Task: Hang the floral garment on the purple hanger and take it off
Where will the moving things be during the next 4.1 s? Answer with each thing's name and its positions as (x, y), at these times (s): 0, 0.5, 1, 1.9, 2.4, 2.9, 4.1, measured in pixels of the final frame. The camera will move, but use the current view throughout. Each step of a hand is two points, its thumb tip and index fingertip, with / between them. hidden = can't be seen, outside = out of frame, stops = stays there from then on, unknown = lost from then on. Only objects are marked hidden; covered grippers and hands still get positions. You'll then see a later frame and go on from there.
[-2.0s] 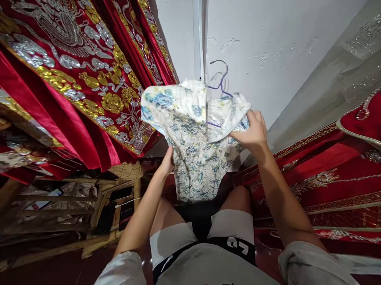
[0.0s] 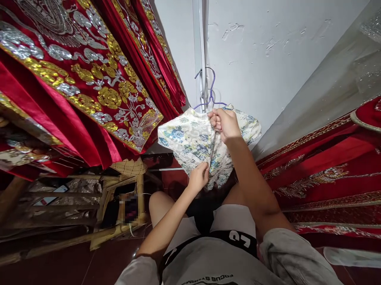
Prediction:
white floral garment: (205, 146) (210, 149) (208, 144) (212, 168) (205, 157) (205, 152) (207, 153)
left hand: (208, 170)/(209, 173) (210, 114)/(210, 118) (170, 136)/(172, 143) (213, 142)/(213, 146) (195, 168)/(190, 171) (170, 137)/(169, 140) (178, 114)/(175, 118)
right hand: (209, 109)/(210, 117) (211, 120)/(211, 130) (210, 148)/(209, 155) (216, 146)/(208, 153) (213, 123)/(213, 119) (228, 133)/(229, 135) (267, 119)/(239, 126)

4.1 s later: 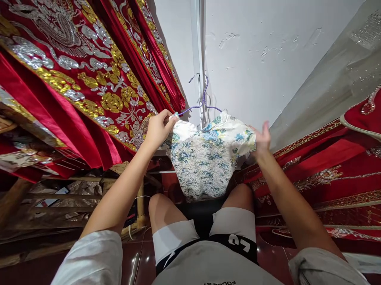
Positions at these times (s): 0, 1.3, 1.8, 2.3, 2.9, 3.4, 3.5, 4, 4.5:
white floral garment: (205, 154) (187, 151) (187, 148) (185, 149) (200, 140) (206, 145) stops
purple wire hanger: (202, 111) hidden (195, 105) stops
right hand: (262, 121)/(237, 129) (220, 171)/(216, 165) (204, 166)/(204, 174) (197, 162)/(198, 166) (197, 170)/(199, 176) (200, 117)/(200, 123) (201, 115)/(200, 122) (200, 110)/(202, 119) (202, 109)/(203, 116)

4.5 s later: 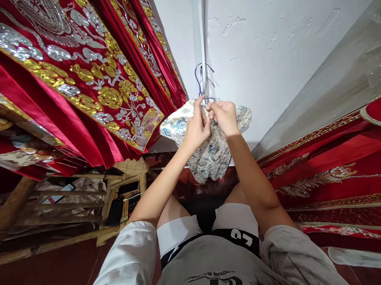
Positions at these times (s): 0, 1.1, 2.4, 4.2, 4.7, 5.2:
white floral garment: (208, 145) (198, 137) (206, 162) (212, 150) (218, 143) (214, 130)
purple wire hanger: (201, 97) (201, 97) (201, 97) (205, 102) (199, 100) (193, 91)
left hand: (210, 118)/(207, 99) (154, 134)/(154, 134) (201, 170)/(201, 170) (175, 112)/(176, 111) (180, 109)/(181, 115) (178, 106)/(177, 112)
right hand: (206, 104)/(206, 112) (206, 144)/(208, 149) (207, 134)/(202, 127) (242, 118)/(246, 114) unknown

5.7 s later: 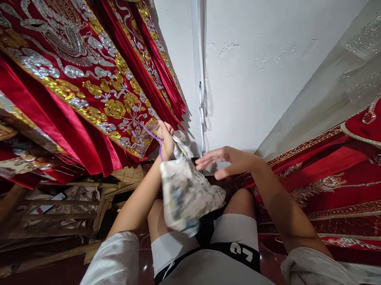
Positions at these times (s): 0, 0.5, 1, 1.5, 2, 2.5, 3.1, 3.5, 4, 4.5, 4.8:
white floral garment: (188, 188) (161, 196) (198, 160) (196, 155) (189, 155) (199, 150) (208, 148) (206, 155) (205, 151) (204, 184) (207, 171)
purple wire hanger: (158, 144) (172, 155) (214, 121) (200, 121) (206, 118) stops
left hand: (161, 115)/(169, 132) (196, 122)/(197, 137) (178, 141)/(188, 145) (186, 168)/(184, 162) (182, 176)/(187, 173) (202, 179)/(197, 173) (210, 171)/(212, 171) (207, 126)/(209, 130) unknown
right hand: (213, 177)/(195, 159) (204, 173)/(205, 140) (230, 147)/(242, 129) (224, 149)/(236, 129) (200, 172)/(201, 179) (206, 176)/(209, 183) (211, 122)/(211, 131) (211, 136)/(211, 143) (209, 168)/(209, 174) (203, 171)/(199, 168) (211, 141)/(210, 139)

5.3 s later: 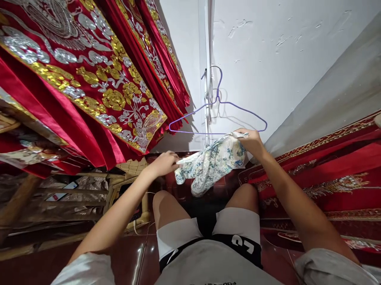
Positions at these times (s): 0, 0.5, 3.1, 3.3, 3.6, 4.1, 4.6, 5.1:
white floral garment: (211, 162) (213, 156) hidden (191, 151) (189, 153) (189, 154) (210, 140) (210, 142)
purple wire hanger: (218, 112) (218, 117) hidden (205, 101) stops
left hand: (183, 160)/(175, 160) (183, 127)/(187, 120) unknown
right hand: (238, 139)/(233, 138) (238, 143)/(233, 139) (232, 168)/(225, 169) (208, 171)/(212, 180) (204, 167)/(206, 174) (208, 167)/(211, 173) (206, 171)/(208, 179) (207, 117)/(206, 126)

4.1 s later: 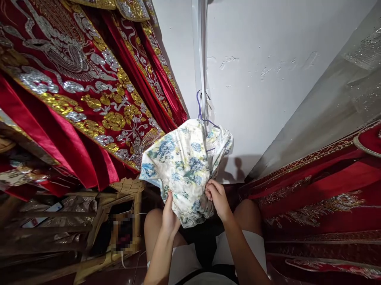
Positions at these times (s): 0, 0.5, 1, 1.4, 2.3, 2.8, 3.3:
white floral garment: (186, 170) (207, 155) (207, 158) (202, 164) (207, 173) (196, 198) (196, 186)
left hand: (170, 190)/(179, 186) (205, 193)/(207, 192) (213, 191)/(216, 194) (203, 140)/(204, 140) (182, 170)/(184, 172) (191, 175)/(193, 173) (172, 177)/(166, 181)
right hand: (206, 184)/(209, 191) (204, 189)/(206, 198) (204, 134)/(203, 143) (205, 140)/(204, 148) (213, 180)/(215, 190) (197, 185)/(193, 182) (216, 149)/(212, 147)

